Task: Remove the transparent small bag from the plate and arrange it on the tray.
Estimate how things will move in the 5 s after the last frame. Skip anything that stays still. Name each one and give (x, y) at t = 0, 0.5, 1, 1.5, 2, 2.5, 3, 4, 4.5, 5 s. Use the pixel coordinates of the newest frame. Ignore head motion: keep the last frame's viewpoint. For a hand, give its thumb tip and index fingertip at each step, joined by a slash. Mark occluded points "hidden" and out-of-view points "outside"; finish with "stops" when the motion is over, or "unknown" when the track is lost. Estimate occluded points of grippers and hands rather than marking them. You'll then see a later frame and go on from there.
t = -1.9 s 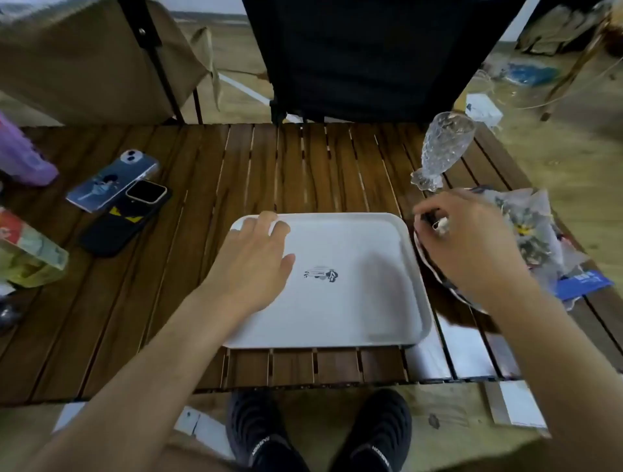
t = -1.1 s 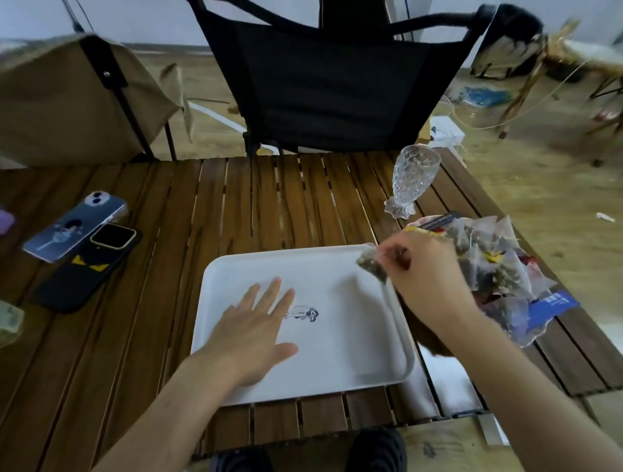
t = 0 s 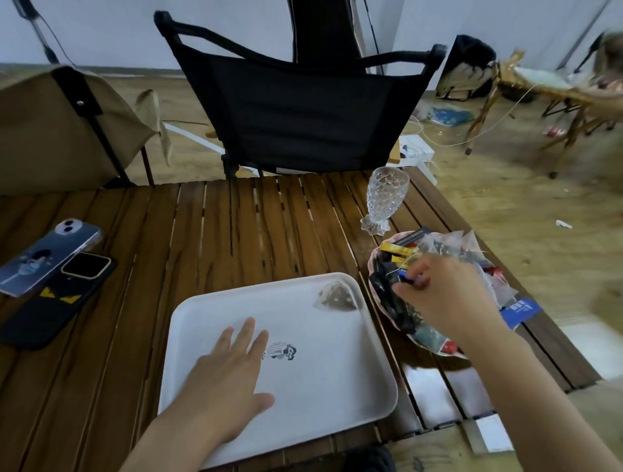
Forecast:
translucent pyramid tea bag: (337, 296) (337, 296) (337, 296) (337, 296) (337, 296) (319, 292) (312, 295) stops
translucent pyramid tea bag: (469, 284) (463, 276) (354, 271) (328, 299) (333, 296) (339, 288) stops
translucent pyramid tea bag: (419, 304) (419, 304) (419, 304) (419, 304) (419, 304) (419, 304) (419, 304) (396, 285) (383, 275) (321, 335)
left hand: (275, 389)/(270, 321) (280, 370)/(271, 317) (275, 369)/(269, 318) (269, 362)/(264, 316) (281, 328)/(295, 309) (315, 312)/(326, 277) (313, 317)/(322, 287) (325, 338)/(331, 301) (306, 343)/(311, 321) (287, 351)/(284, 346)
right hand: (394, 283)/(408, 281) (435, 289)/(456, 301) (360, 277)/(367, 284) (318, 296)/(331, 298) (354, 294)/(345, 286) (353, 295)/(344, 276) (351, 301)/(348, 281) (411, 284)/(419, 267) (392, 271)/(393, 277) (331, 316)/(331, 314)

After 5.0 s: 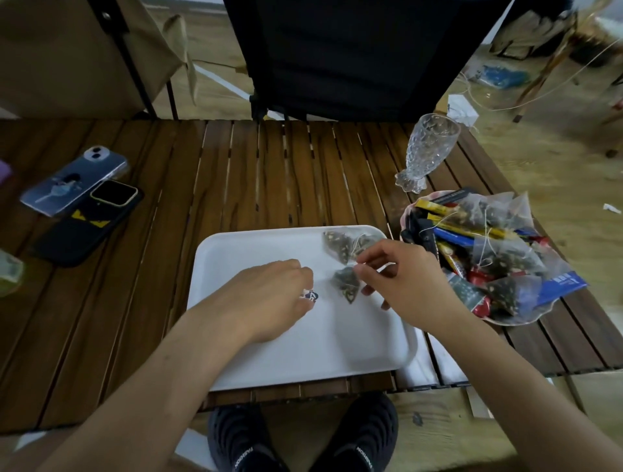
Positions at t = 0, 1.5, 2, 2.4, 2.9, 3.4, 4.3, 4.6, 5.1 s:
translucent pyramid tea bag: (347, 283) (331, 249) (334, 245) (331, 249) stops
translucent pyramid tea bag: (474, 211) (474, 211) (474, 211) (474, 211) (476, 207) (391, 204) (290, 259) (292, 251) (315, 245)
left hand: (312, 293)/(308, 289) (324, 250)/(312, 240) (330, 249)/(323, 232) (328, 252)/(318, 240) (337, 273)/(332, 263) (297, 260)/(293, 255) (273, 249)/(283, 240) (283, 258)/(283, 254) (312, 262)/(312, 246)
right hand: (360, 264)/(359, 262) (376, 264)/(372, 254) (372, 266)/(373, 255) (371, 259)/(369, 252) (448, 233)/(456, 218) (403, 222)/(391, 210) (363, 259)/(348, 262) (365, 272)/(353, 270) (359, 278)/(352, 265)

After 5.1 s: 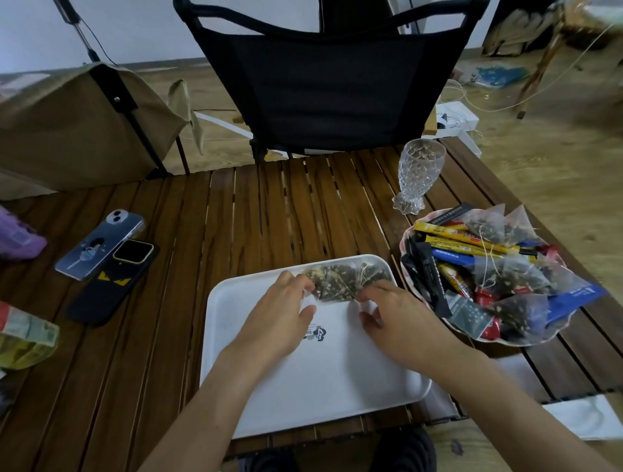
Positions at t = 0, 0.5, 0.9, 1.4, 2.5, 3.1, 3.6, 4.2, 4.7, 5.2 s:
translucent pyramid tea bag: (490, 226) (490, 226) (496, 219) (473, 196) (293, 328) (283, 288) (296, 283) (295, 284) hidden hidden
translucent pyramid tea bag: (506, 273) (506, 273) (506, 273) (506, 273) (506, 273) (506, 273) (506, 273) (506, 273) (494, 261) (481, 247)
left hand: (315, 299)/(314, 283) (335, 315)/(342, 290) (341, 318)/(345, 302) (316, 307)/(320, 295) (290, 326)/(281, 319) (278, 288)/(270, 288) (297, 286)/(291, 277) (290, 288)/(290, 267) (326, 289)/(335, 282) (324, 284)/(330, 287)
right hand: (362, 311)/(355, 297) (372, 300)/(366, 294) (439, 251)/(445, 240) (447, 226)/(463, 202) (349, 304)/(343, 306) (349, 308)/(345, 311) (352, 311)/(350, 311) (358, 309)/(354, 299) (416, 275)/(411, 271) (460, 243)/(453, 245)

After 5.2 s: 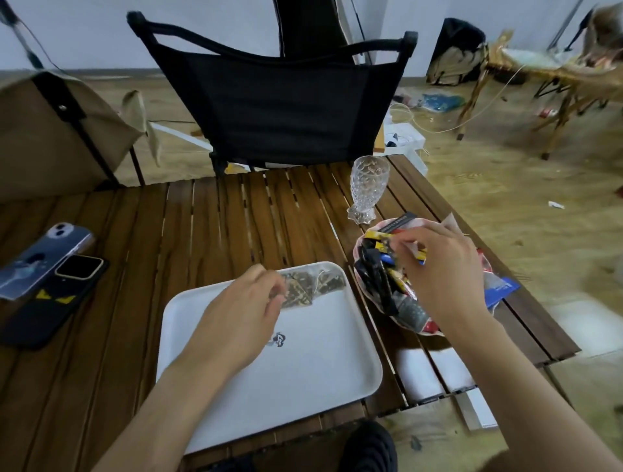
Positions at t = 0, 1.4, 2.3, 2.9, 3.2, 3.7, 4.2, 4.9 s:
translucent pyramid tea bag: (417, 250) (197, 309) (238, 301) (231, 298) stops
translucent pyramid tea bag: (446, 233) (446, 233) (446, 233) (446, 233) (446, 233) (433, 235) (268, 303) (207, 328)
left hand: (281, 289)/(287, 292) (192, 303)/(192, 307) (237, 305)/(234, 302) (264, 310)/(258, 313) (292, 304)/(290, 307) (289, 304)/(288, 306) (281, 321)/(275, 298) (196, 321)/(196, 318)
right hand: (401, 247)/(396, 249) (309, 303)/(308, 309) (321, 315)/(309, 307) (324, 303)/(320, 296) (387, 264)/(383, 263) (425, 238)/(433, 227) (281, 312)/(270, 299) (315, 297)/(306, 296)

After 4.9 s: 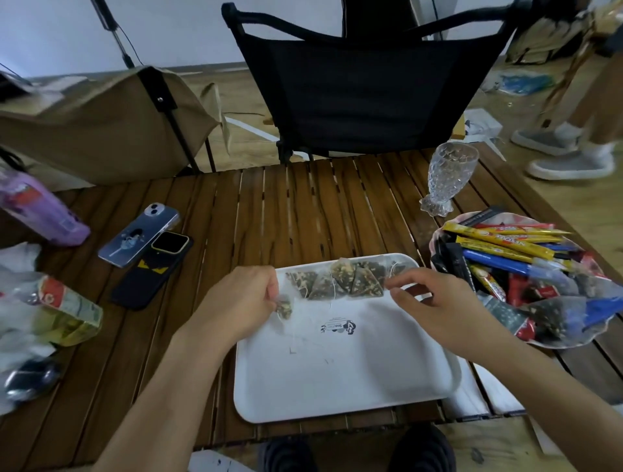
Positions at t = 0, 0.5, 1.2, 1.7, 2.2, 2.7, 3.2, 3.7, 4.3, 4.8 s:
translucent pyramid tea bag: (283, 308) (281, 293) (291, 284) (292, 284) hidden hidden hidden hidden (288, 282) (288, 282)
pyramid tea bag with red tag: (552, 284) (552, 284) (552, 284) (552, 284) (550, 274) (548, 263) (375, 324) (344, 336) (282, 316) (262, 282)
left hand: (274, 300)/(275, 297) (280, 295)/(275, 287) (291, 293)/(283, 269) (294, 292)/(287, 264) (354, 284)/(351, 275) (358, 285)/(356, 283) (311, 277)/(318, 278) (331, 336)/(325, 310) (284, 323)/(280, 314) (261, 287)/(253, 284)
right hand: (394, 288)/(385, 287) (392, 299)/(385, 299) (393, 302)/(390, 307) (396, 304)/(396, 308) (491, 277)/(491, 274) (563, 256)/(555, 262) (383, 313)/(386, 319) (370, 305)/(370, 310) (381, 307)/(381, 315) (379, 310)/(378, 315)

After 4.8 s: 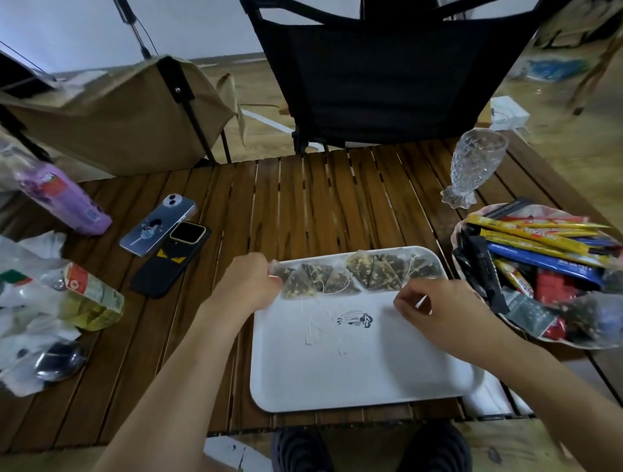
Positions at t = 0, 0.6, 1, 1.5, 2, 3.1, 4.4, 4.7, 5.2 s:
pyramid tea bag with red tag: (278, 272) (310, 281) (311, 278) (312, 279) (317, 278) (333, 275) hidden (328, 282) (328, 282)
translucent pyramid tea bag: (592, 317) (592, 317) (592, 317) (592, 317) (592, 317) (592, 317) (411, 316) (414, 317) (414, 320)
left hand: (277, 278)/(269, 274) (309, 288)/(295, 269) (313, 281)/(296, 264) (318, 291)/(292, 261) (327, 287)/(297, 261) (349, 272)/(330, 253) (361, 269)/(356, 268) (390, 306)/(387, 285) (404, 320)/(404, 314)
right hand: (398, 304)/(397, 309) (370, 323)/(351, 292) (368, 322)/(356, 291) (367, 321)/(355, 294) (371, 320)/(359, 292) (417, 296)/(408, 296) (405, 322)/(397, 303) (440, 309)/(434, 300) (446, 320)/(435, 311)

